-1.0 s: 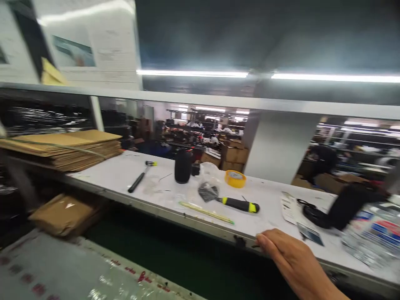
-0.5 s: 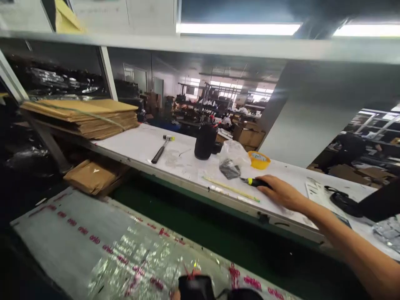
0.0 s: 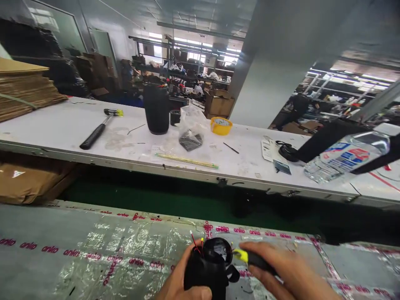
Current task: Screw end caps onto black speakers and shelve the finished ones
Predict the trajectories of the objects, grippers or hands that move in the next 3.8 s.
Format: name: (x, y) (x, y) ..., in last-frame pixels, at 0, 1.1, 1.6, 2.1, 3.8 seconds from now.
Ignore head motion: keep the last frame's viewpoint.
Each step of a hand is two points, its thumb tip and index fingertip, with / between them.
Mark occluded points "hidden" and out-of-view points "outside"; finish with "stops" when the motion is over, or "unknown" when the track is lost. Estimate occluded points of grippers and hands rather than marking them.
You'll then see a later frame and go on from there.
scraper with black and yellow handle: (246, 257) (251, 292) (249, 290) (249, 291) (262, 265)
black cylindrical speaker with wired end cap: (206, 271) (224, 284) (220, 284) (225, 287) (217, 285)
left hand: (210, 288)/(212, 242) (239, 298)/(217, 246) (233, 291)/(210, 245) (243, 297)/(213, 241) (211, 252)/(204, 241)
right hand: (252, 271)/(239, 248) (264, 298)/(251, 283) outside/(256, 298) outside/(245, 283) (254, 271)/(248, 276)

